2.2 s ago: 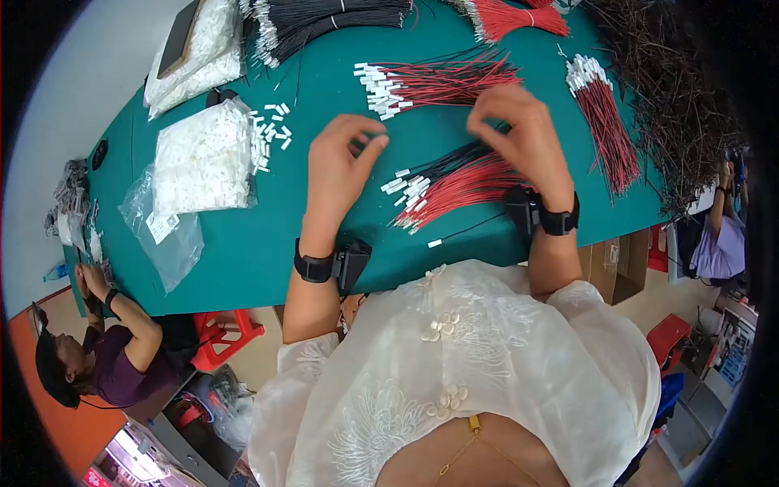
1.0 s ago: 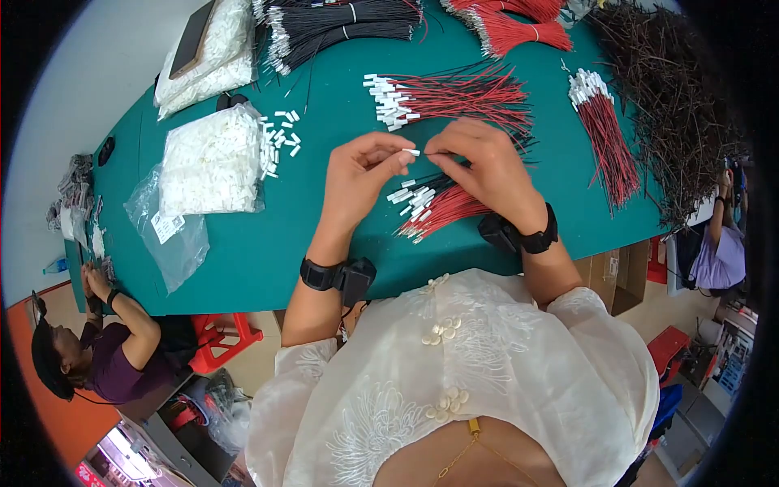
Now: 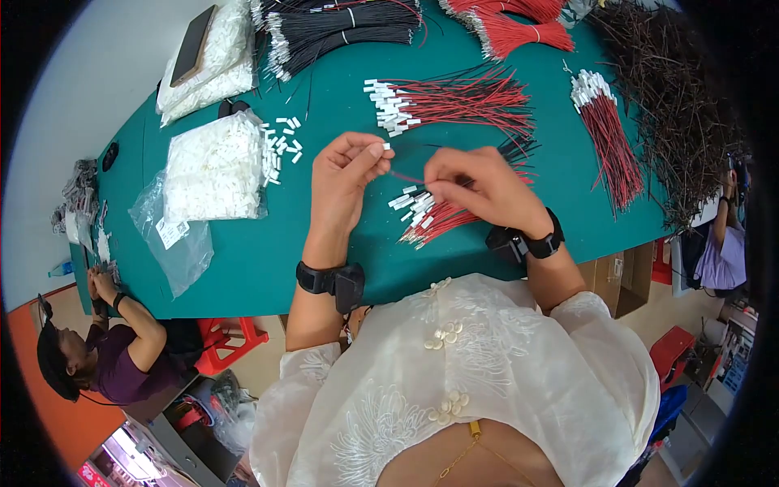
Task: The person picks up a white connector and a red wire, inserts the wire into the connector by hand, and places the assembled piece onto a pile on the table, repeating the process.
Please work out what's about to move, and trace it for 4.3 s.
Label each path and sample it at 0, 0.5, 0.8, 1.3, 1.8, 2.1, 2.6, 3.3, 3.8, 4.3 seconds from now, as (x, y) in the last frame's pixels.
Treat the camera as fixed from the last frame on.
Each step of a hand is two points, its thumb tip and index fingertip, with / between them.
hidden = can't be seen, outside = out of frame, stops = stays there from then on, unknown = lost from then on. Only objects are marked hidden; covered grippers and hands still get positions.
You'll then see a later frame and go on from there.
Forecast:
white connector with black lead: (387, 146) (395, 151) (398, 154) (403, 154) (402, 155) (405, 156) (402, 154) (410, 157) (413, 161) (385, 144)
red wire: (411, 179) (425, 149) (427, 149) (425, 155) (427, 154) (428, 151) (426, 155) (425, 156) (423, 161) (422, 143)
left hand: (376, 145)/(380, 140) (385, 147)/(388, 146) (390, 152)/(391, 146) (395, 152)/(398, 148) (393, 152)/(397, 146) (395, 154)/(399, 147) (393, 151)/(398, 147) (399, 154)/(404, 151) (405, 155)/(408, 152) (377, 143)/(380, 138)
right hand: (434, 197)/(439, 195) (447, 154)/(449, 147) (447, 150)/(447, 142) (440, 158)/(441, 152) (442, 155)/(446, 150) (443, 152)/(448, 149) (442, 156)/(448, 152) (437, 159)/(443, 156) (434, 163)/(434, 154) (446, 161)/(444, 152)

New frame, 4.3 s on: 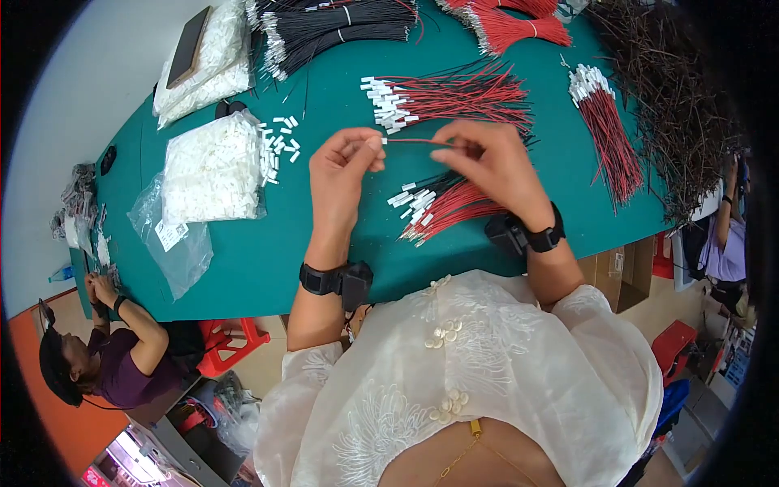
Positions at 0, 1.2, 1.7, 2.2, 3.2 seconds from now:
red wire: hidden hidden (425, 182) (429, 151) (427, 151)
left hand: (375, 141)/(378, 135) (397, 156)/(401, 154) (393, 151)/(401, 148) stops
right hand: (445, 157)/(443, 149) (446, 221)/(452, 213) (444, 197)/(448, 193) (446, 157)/(449, 155) (443, 154)/(447, 146)

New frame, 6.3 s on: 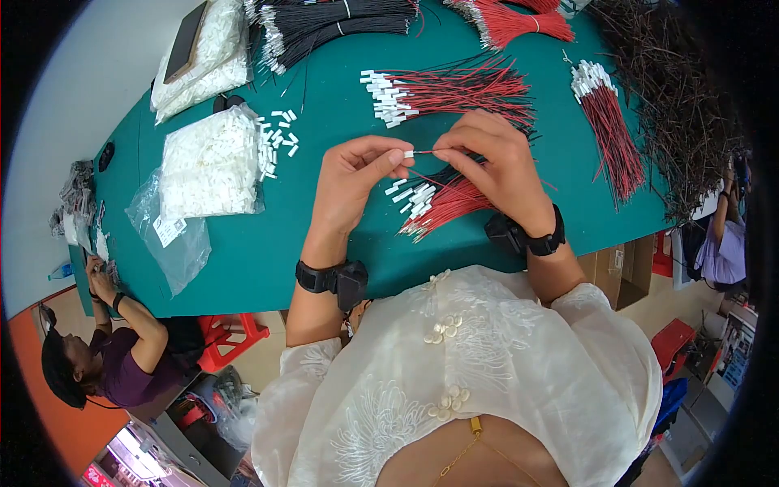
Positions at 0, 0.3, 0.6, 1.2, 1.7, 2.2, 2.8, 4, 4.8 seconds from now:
white connector with black lead: hidden (409, 154) (411, 155) (415, 159) (402, 83) hidden hidden hidden hidden
red wire: (426, 152) (427, 152) (426, 153) (422, 158) (440, 87) hidden hidden hidden hidden
white connector with black lead: hidden hidden hidden hidden (399, 182) (387, 162) (401, 152) (404, 156) (410, 156)
red wire: (430, 180) (430, 180) (430, 180) (430, 180) (430, 180) (417, 158) (419, 143) (417, 156) (417, 155)
right hand: (444, 154)/(446, 145) (444, 153)/(446, 145) (440, 153)/(443, 145) (433, 158)/(436, 149) (464, 121)/(468, 109) (431, 166)/(432, 156) (439, 146)/(437, 137) (439, 156)/(435, 146) (434, 156)/(430, 148)

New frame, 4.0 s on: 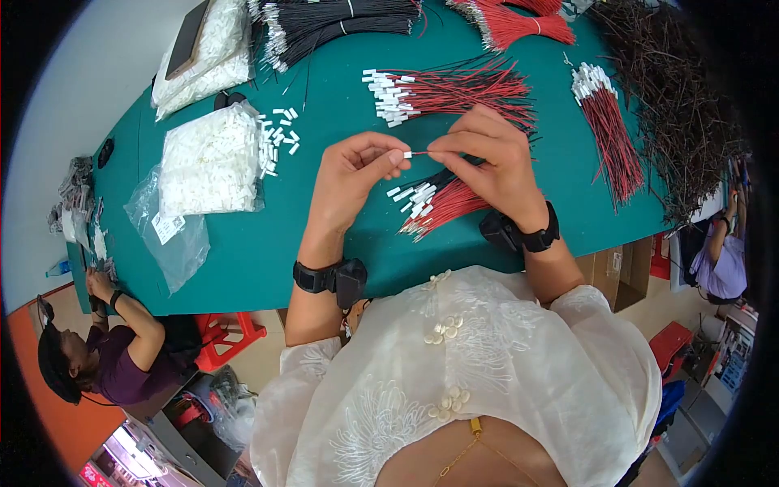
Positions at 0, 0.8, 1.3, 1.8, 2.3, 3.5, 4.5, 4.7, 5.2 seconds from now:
white connector with black lead: (407, 155) (412, 155) (390, 143) hidden hidden hidden hidden hidden hidden
white connector with black lead: hidden hidden (393, 192) (395, 190) hidden (392, 143) (400, 149) stops
left hand: (399, 152)/(405, 147) (404, 151)/(409, 146) (387, 138)/(391, 134) (389, 191)/(393, 181) (389, 180)/(390, 172) (385, 138)/(390, 140) (392, 141)/(401, 147) stops
right hand: (441, 155)/(437, 145) (436, 155)/(433, 147) (450, 143)/(449, 133) (454, 196)/(457, 191) (449, 194)/(451, 185) (441, 148)/(440, 136) stops

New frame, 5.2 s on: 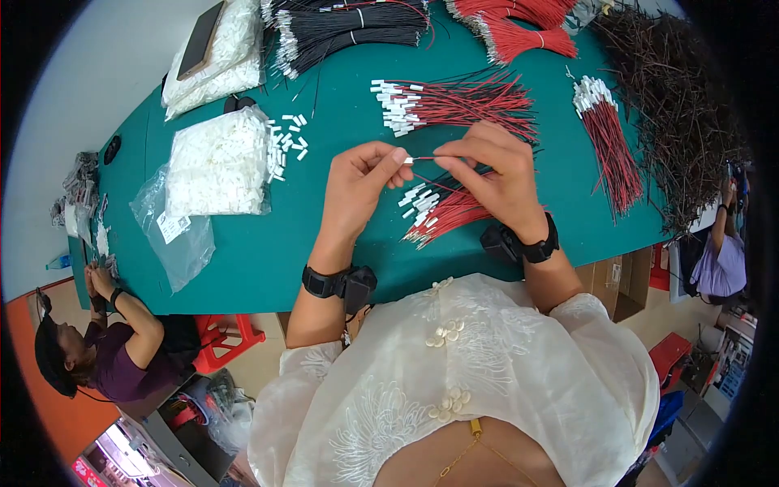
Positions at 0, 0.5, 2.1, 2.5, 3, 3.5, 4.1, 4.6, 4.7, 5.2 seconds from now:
white connector with black lead: (408, 161) (410, 161) (416, 166) (411, 162) (402, 143) (351, 132) (350, 144) (397, 72) stops
red wire: (427, 158) (428, 159) (423, 166) (421, 161) (428, 142) (418, 130) (419, 124) (451, 78) stops
white connector with black lead: hidden hidden hidden hidden hidden (408, 180) (408, 180) (407, 165) (406, 165) (407, 154)
red wire: (432, 183) (432, 183) (432, 183) (432, 183) (432, 183) (435, 172) (440, 179) (425, 161) stops
left hand: (400, 150)/(409, 161) (402, 151)/(410, 162) (414, 156)/(418, 165) (407, 151)/(413, 161) (394, 142)/(397, 145) (392, 167)/(391, 160) (399, 177)/(397, 171) (400, 167)/(399, 162) (401, 166)/(401, 159) (408, 162)/(407, 155)
right hand: (444, 161)/(444, 151) (443, 161)/(445, 152) (435, 171)/(433, 163) (434, 164)/(432, 155) (451, 149)/(449, 136) (451, 150)/(446, 125) (461, 137)/(464, 125) (441, 165)/(440, 155) stops

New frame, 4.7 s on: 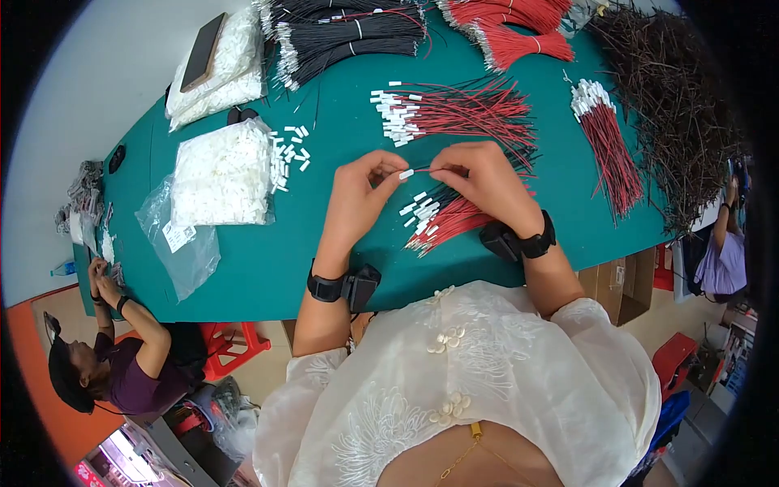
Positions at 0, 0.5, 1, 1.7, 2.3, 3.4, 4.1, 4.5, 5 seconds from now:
left hand: (401, 176)/(401, 169) (407, 172)/(407, 164) (399, 160)/(405, 163) (401, 165)/(409, 160) (404, 172)/(408, 158) (408, 172)/(412, 161) (407, 174)/(413, 166) (409, 177)/(416, 169) (413, 176)/(419, 171)
right hand: (438, 173)/(438, 165) (437, 171)/(436, 165) (448, 164)/(447, 155) (441, 159)/(443, 150) (444, 164)/(444, 155) (448, 167)/(445, 158) (439, 174)/(435, 165) stops

